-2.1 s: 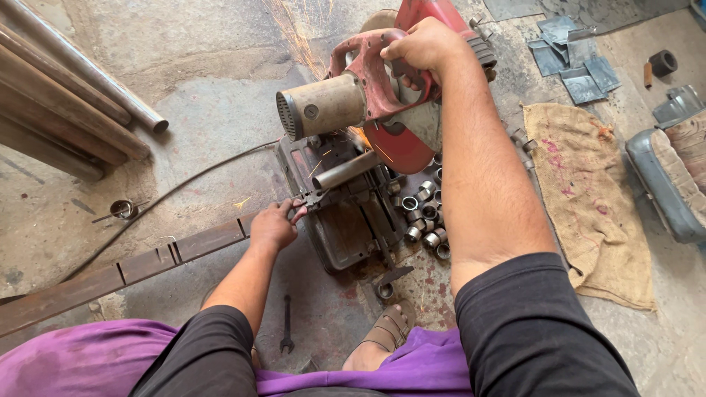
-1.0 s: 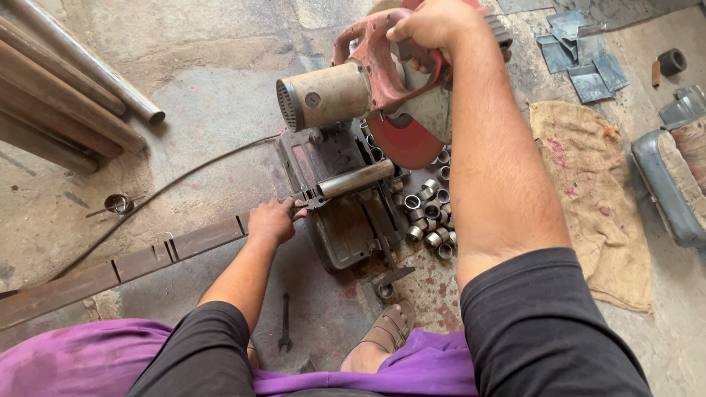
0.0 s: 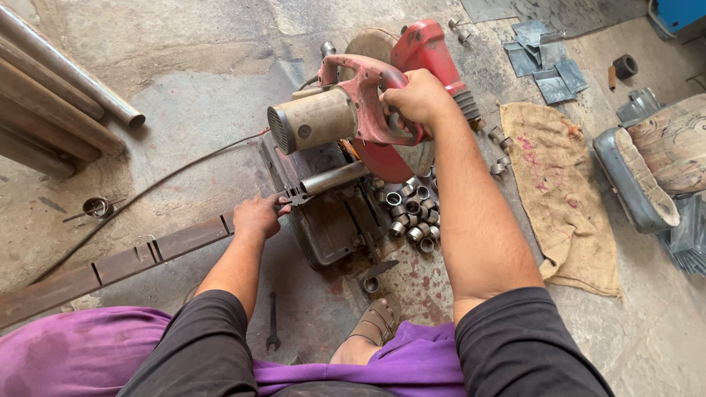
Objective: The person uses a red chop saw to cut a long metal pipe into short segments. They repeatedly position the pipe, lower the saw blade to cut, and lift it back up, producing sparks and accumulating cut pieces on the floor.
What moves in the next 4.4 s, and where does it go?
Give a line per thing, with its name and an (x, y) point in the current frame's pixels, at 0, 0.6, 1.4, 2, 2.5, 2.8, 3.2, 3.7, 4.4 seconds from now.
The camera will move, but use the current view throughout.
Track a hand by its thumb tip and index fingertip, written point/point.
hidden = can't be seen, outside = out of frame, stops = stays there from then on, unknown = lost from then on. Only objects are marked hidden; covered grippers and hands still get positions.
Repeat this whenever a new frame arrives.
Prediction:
red chop saw: (364, 119) (366, 118) (367, 119) (368, 123) (368, 126) (370, 128) (370, 130) (370, 133) (372, 137)
right hand: (385, 98)/(386, 102) (385, 98)/(387, 102) (385, 101)/(388, 104) (385, 105)/(389, 108) (386, 113)/(393, 113) (386, 118)/(393, 116) (387, 126)/(394, 124) (388, 131)/(393, 127) (390, 142)/(395, 135)

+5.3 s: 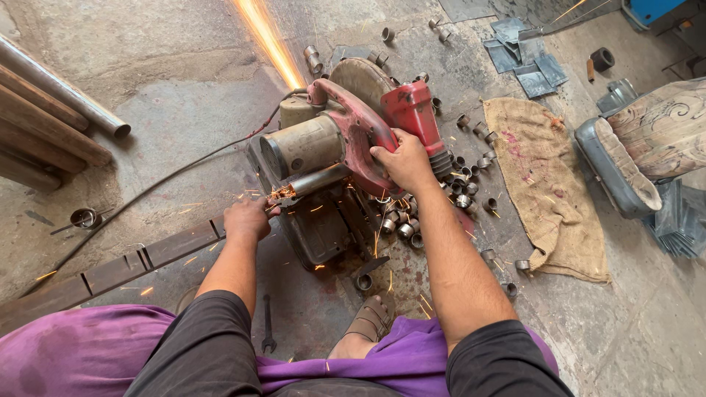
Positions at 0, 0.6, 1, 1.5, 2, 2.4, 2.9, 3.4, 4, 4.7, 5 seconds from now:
red chop saw: (355, 143) (355, 143) (355, 141) (332, 102) (331, 103) (329, 102) (331, 103) (335, 113) (338, 119) stops
left hand: (268, 217)/(265, 204) (271, 214)/(265, 203) (277, 209)/(268, 200) (278, 216)/(270, 208) (276, 209)/(267, 199) (271, 208)/(261, 197) (281, 204)/(269, 195) stops
right hand: (372, 150)/(377, 142) (373, 152)/(378, 141) (373, 145)/(377, 135) (337, 54)/(346, 60) (337, 53)/(348, 57) (337, 51)/(348, 55) (340, 54)/(347, 55) (349, 76)/(353, 79) (354, 95)/(357, 98) stops

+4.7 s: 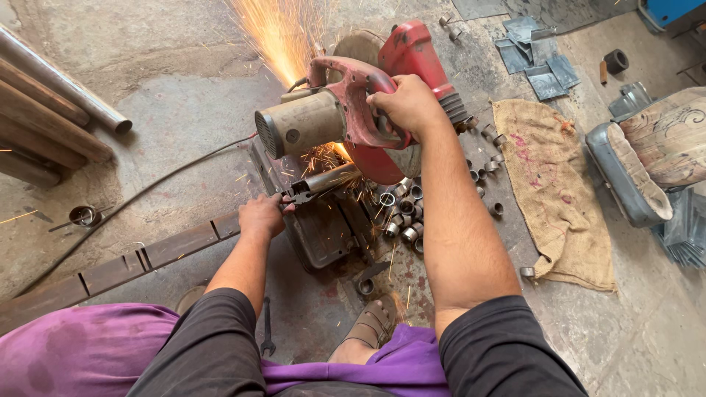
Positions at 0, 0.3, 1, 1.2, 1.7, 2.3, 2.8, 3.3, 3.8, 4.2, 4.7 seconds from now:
red chop saw: (354, 124) (354, 123) (356, 124) (357, 125) (358, 127) (359, 130) (361, 132) (361, 134) (363, 138) stops
right hand: (370, 100)/(374, 104) (372, 101)/(376, 105) (373, 105)/(378, 107) (373, 106)/(378, 108) (374, 113)/(383, 114) (376, 120)/(383, 119) (376, 130)/(383, 125) (377, 136)/(382, 129) (380, 142)/(385, 135) (379, 147)/(385, 140) (379, 150)/(385, 141)

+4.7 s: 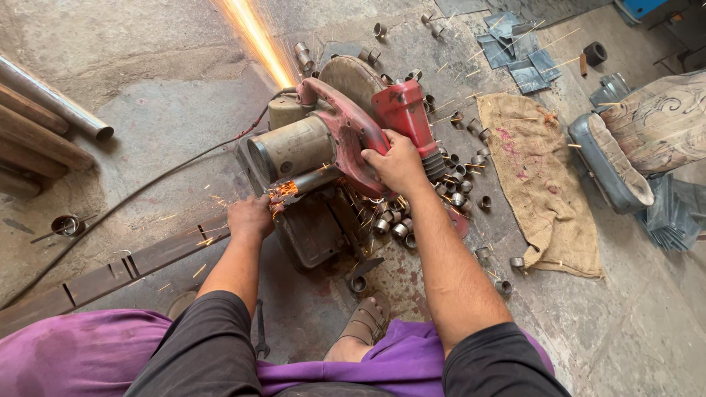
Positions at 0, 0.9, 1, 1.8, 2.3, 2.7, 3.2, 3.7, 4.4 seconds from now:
red chop saw: (346, 144) (348, 153) (347, 147) (318, 100) (321, 95) (319, 84) stops
short metal pipe: (313, 180) (313, 182) (311, 180) (312, 159) (299, 156) (293, 137) (306, 144) (323, 137) (314, 123)
red-handled pliers: (279, 202) (283, 200) (282, 199) (282, 184) (265, 184) (263, 162) (270, 164) (308, 152) (301, 141)
left hand: (268, 213)/(267, 202) (282, 208)/(267, 201) (282, 207)/(267, 199) (282, 193)/(268, 187) (261, 191)/(248, 182) (261, 170)/(247, 164) (268, 173)/(258, 164) (309, 157)/(297, 155) (306, 146)/(295, 148)
right hand: (364, 153)/(369, 143) (366, 165)/(372, 153) (364, 158)/(369, 147) (327, 55)/(335, 57) (325, 48)/(332, 50) (315, 21)/(320, 19) (321, 12)/(328, 13) (323, 11)/(330, 12) (324, 17)/(333, 18)

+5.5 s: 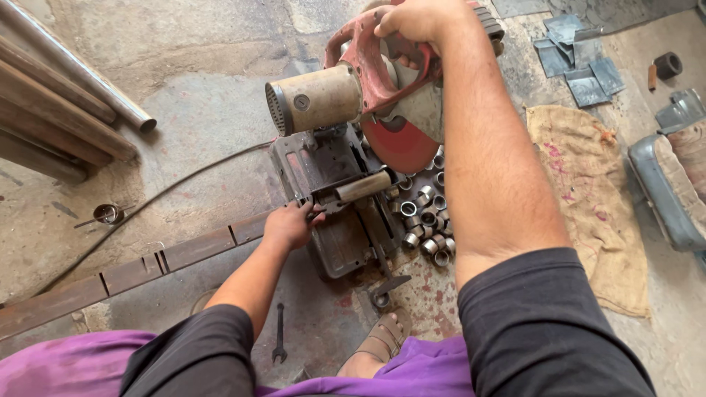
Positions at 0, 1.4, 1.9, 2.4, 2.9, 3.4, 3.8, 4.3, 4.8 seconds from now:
red chop saw: (370, 103) (378, 119) (382, 126) stops
red-handled pliers: (324, 210) (329, 198) stops
left hand: (321, 218)/(312, 208) (326, 207)/(312, 200) (328, 207)/(314, 199) stops
right hand: (381, 31)/(384, 34) (399, 93)/(403, 93) (402, 109)/(405, 109) (400, 110)/(402, 109) (395, 105)/(399, 104) (392, 106)/(396, 105) (397, 106)/(401, 108) (405, 110)/(409, 107) (402, 111)/(406, 107)

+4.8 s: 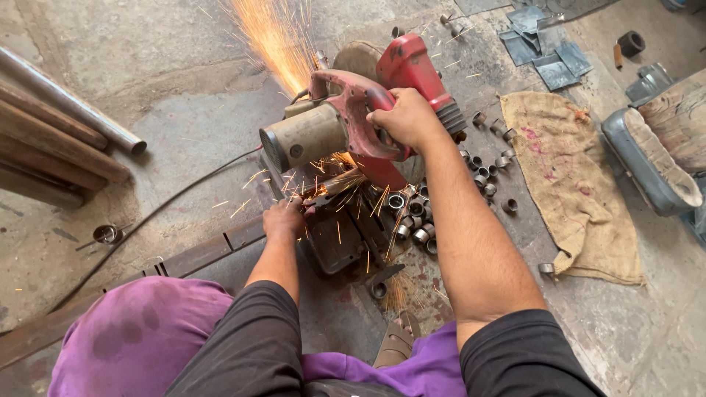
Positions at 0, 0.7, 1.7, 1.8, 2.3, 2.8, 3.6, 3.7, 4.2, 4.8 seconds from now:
red chop saw: (357, 132) (360, 134) (364, 141) (364, 141) (364, 143) (364, 146) (365, 146) (365, 147) (364, 151) (354, 124)
left hand: (313, 211)/(301, 203) (311, 212)/(302, 202) (309, 213)/(301, 205) (307, 215)/(303, 202) (308, 217)/(300, 204) (299, 213)/(300, 204) (303, 213)/(301, 201) (305, 212)/(302, 200) (316, 206)/(302, 200) (313, 213)/(303, 204)
right hand: (371, 119)/(376, 114) (373, 124)/(380, 120) (377, 140)/(385, 135) (378, 142)/(386, 135) (378, 149)/(383, 138) (380, 153)/(384, 141) (381, 156)/(384, 142) (381, 157)/(386, 143) (384, 163)/(388, 150) (359, 86)/(367, 86)

